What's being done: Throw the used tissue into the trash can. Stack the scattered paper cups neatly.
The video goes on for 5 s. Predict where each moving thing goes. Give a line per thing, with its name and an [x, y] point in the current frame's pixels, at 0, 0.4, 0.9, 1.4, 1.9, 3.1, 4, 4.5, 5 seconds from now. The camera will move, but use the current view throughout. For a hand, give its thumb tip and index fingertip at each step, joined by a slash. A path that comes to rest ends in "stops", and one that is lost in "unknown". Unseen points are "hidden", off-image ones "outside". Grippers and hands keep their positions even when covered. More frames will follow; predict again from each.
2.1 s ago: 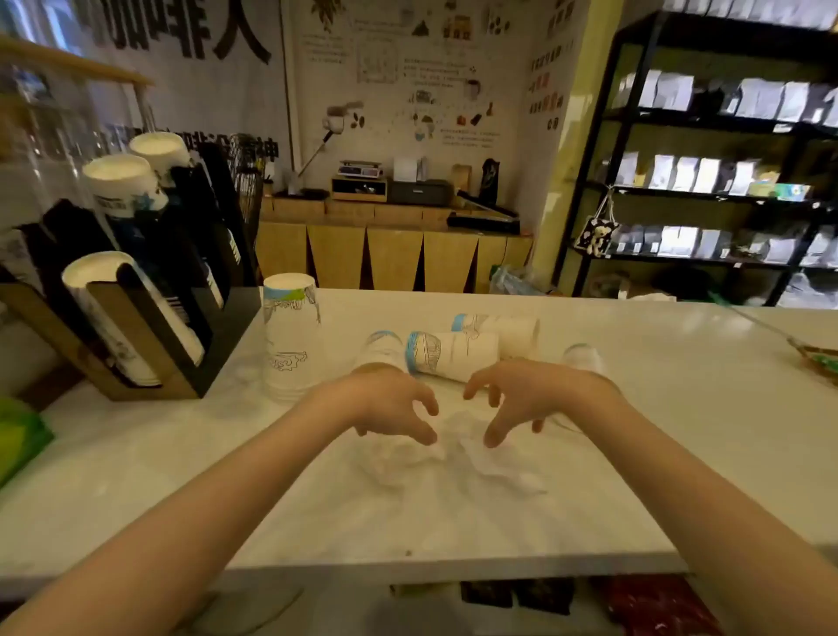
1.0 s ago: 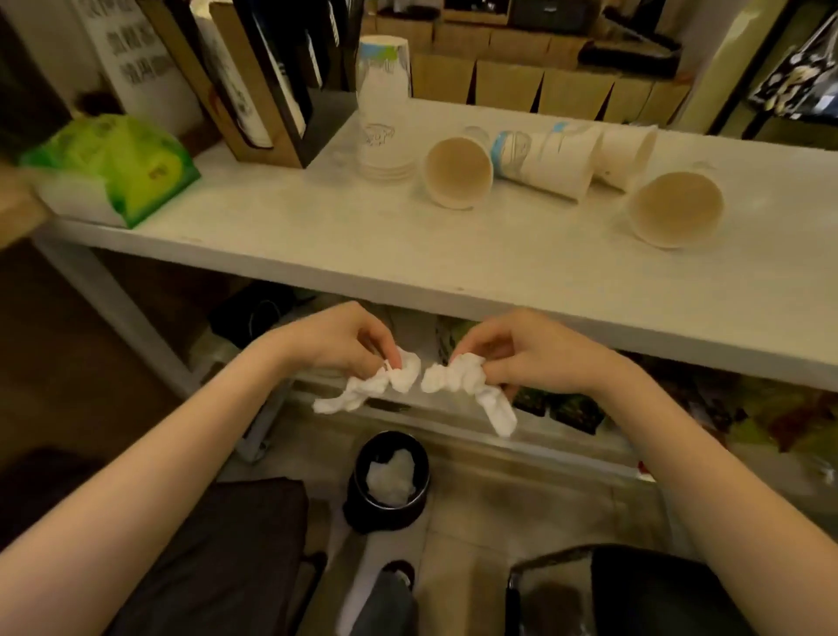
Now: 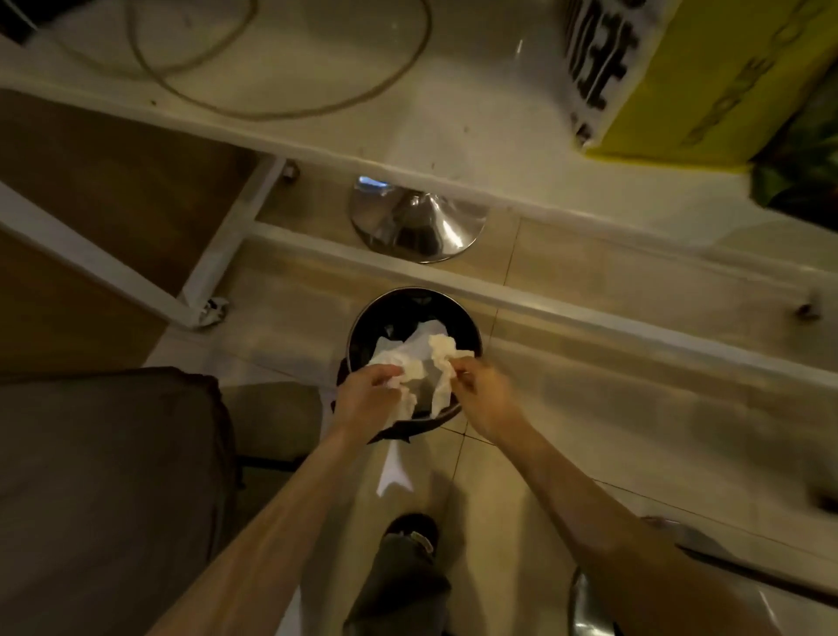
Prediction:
left hand: [394, 393]/[399, 373] [410, 391]/[394, 346] [478, 257]/[448, 198] unknown
right hand: [452, 379]/[445, 370] [453, 379]/[454, 339] [594, 231]/[595, 119] unknown

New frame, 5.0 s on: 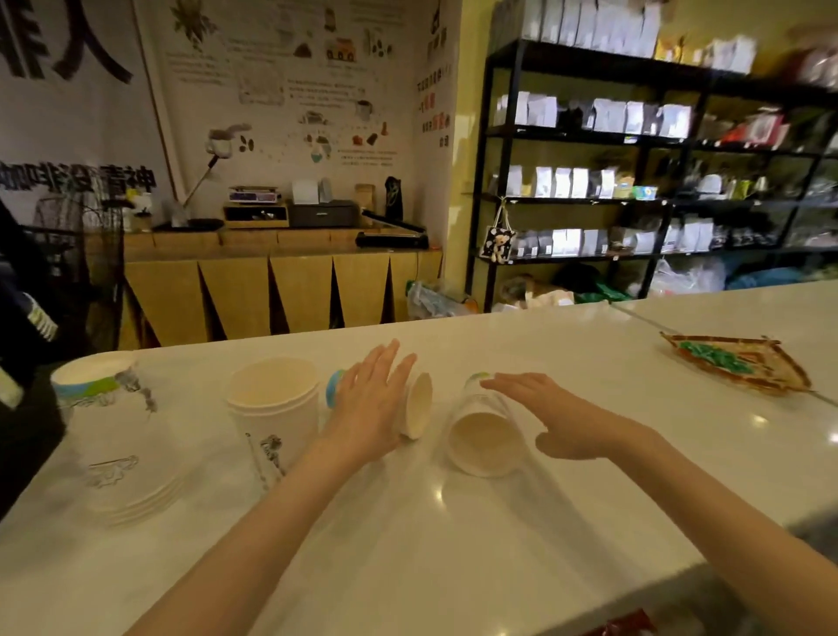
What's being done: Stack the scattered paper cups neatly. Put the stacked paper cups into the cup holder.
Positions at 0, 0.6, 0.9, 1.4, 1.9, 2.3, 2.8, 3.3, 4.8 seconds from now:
white printed paper cup: [279, 439] [279, 439] [279, 439] [279, 439] [279, 439] [279, 439] [273, 451] [243, 327] [88, 394]
white printed paper cup: [382, 401] [384, 396] [404, 297] [265, 307] [277, 368] [269, 399] hidden hidden hidden
white printed paper cup: [483, 428] [476, 432] [472, 392] [417, 277] [304, 262] [276, 349] [275, 367] hidden hidden
stack of paper cups with green and blue band: [118, 439] [118, 439] [118, 439] [118, 439] [118, 439] [118, 439] [118, 439] [118, 439] [125, 491]
left hand: [414, 431]/[415, 346] [423, 418]/[420, 357] [440, 328]/[374, 240] [285, 273]/[208, 215] [312, 383]/[253, 320] [306, 398]/[248, 330] [306, 399]/[262, 310] [177, 315]/[148, 249] [144, 477]/[64, 436]
right hand: [529, 440]/[482, 381] [483, 452]/[463, 380] [466, 425]/[468, 357] [397, 300]/[424, 256] [286, 275]/[305, 234] [264, 388]/[273, 329] [277, 485]/[286, 400] [262, 371]/[284, 283] [85, 413]/[124, 349]

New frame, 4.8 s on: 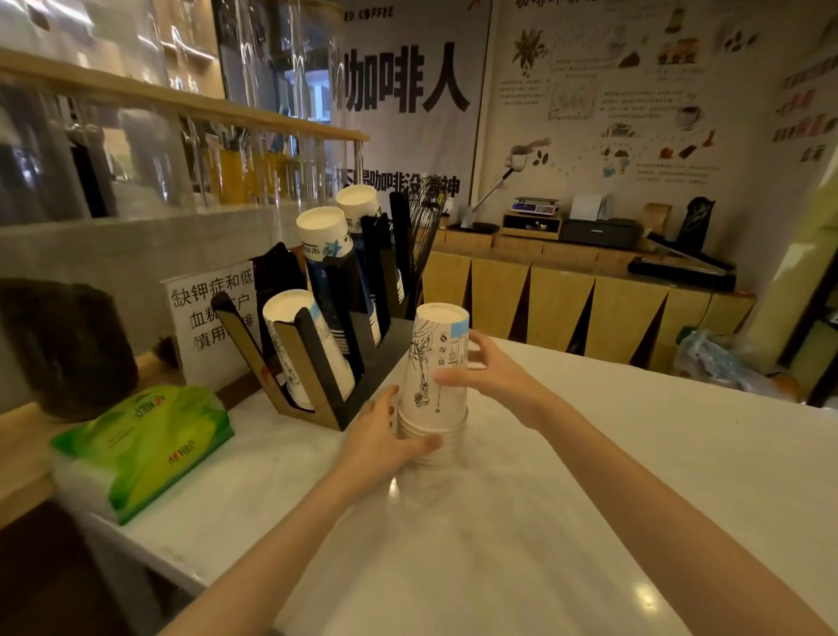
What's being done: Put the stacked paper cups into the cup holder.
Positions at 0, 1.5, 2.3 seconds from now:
white printed paper cup: [437, 361] [240, 196] [270, 306]
stack of paper cups with green and blue band: [429, 443] [264, 295] [285, 382]
left hand: [445, 439]/[402, 381] [290, 287]/[264, 228] [299, 277]/[262, 227]
right hand: [429, 373]/[454, 330] [261, 233]/[280, 217] [313, 283]/[320, 300]

